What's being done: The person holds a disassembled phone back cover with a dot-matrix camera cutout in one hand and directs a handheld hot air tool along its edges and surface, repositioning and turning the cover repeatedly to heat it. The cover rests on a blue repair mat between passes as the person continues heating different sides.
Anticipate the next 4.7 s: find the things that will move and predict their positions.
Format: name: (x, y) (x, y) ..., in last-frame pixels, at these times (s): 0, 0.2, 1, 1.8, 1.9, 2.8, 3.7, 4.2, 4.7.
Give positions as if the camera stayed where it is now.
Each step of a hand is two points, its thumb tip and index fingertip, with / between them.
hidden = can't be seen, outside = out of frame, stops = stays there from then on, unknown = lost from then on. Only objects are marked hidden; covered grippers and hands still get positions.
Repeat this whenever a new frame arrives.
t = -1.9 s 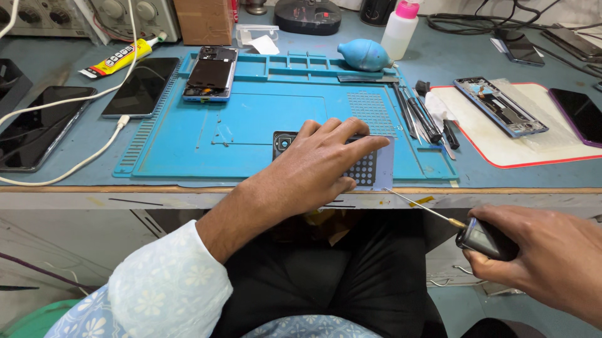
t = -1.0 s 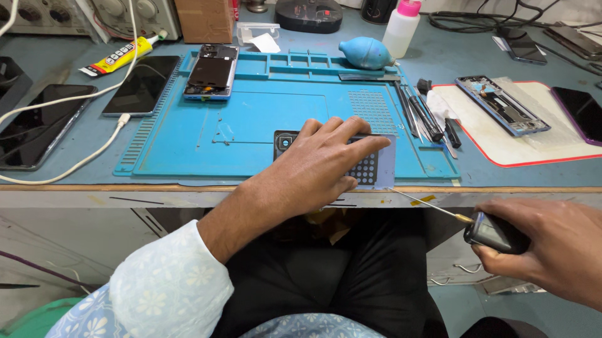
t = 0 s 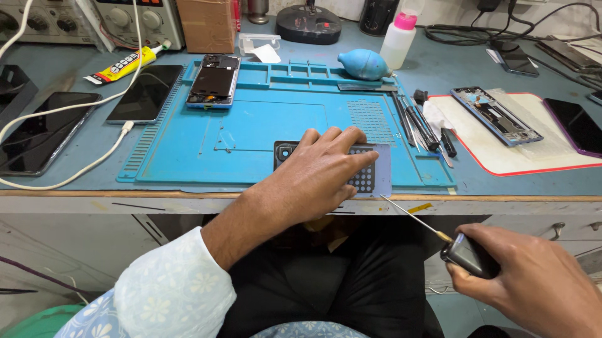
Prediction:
right hand: (452, 271)/(464, 237) (462, 273)/(474, 239) (464, 271)/(473, 233) (448, 270)/(461, 238) (456, 270)/(470, 237) (456, 273)/(470, 245) (456, 271)/(470, 244) (458, 270)/(471, 238) (445, 270)/(458, 237)

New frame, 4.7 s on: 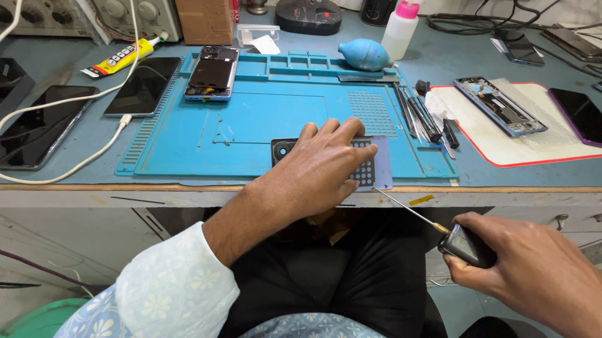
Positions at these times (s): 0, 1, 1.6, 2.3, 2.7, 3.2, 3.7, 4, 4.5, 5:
dark grey handheld tool with thin metal tip: (468, 246) (467, 245) (461, 245) (467, 243) (462, 248) (462, 252) (463, 249) (489, 243) (497, 247) (493, 247)
left hand: (347, 187)/(374, 146) (346, 186)/(375, 146) (346, 186)/(374, 146) (347, 187)/(374, 147) (346, 187)/(373, 146) (346, 186)/(373, 147) (345, 185)/(374, 155) (356, 185)/(372, 174) (381, 189)/(386, 185) (383, 187)/(386, 185)
right hand: (446, 262)/(460, 230) (446, 263)/(458, 231) (440, 260)/(455, 229) (454, 260)/(464, 231) (443, 264)/(457, 238) (445, 266)/(452, 230) (444, 264)/(456, 233) (460, 249)/(476, 226) (474, 243)/(486, 220) (471, 244)/(480, 224)

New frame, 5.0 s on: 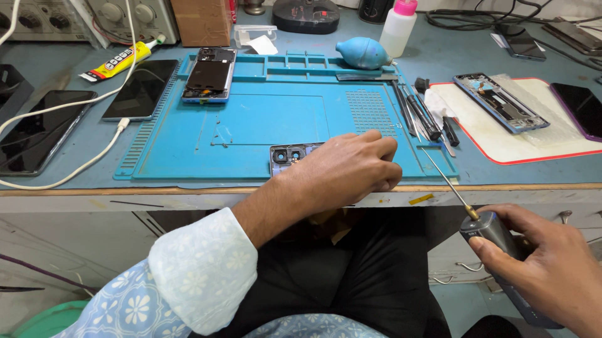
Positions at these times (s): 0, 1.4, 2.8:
dark grey handheld tool with thin metal tip: (496, 245) (495, 249) (477, 255)
left hand: (383, 186)/(386, 184) (277, 104)/(276, 98) (394, 192)/(365, 145)
right hand: (473, 242)/(482, 221) (471, 246)/(480, 223) (461, 256)/(466, 234)

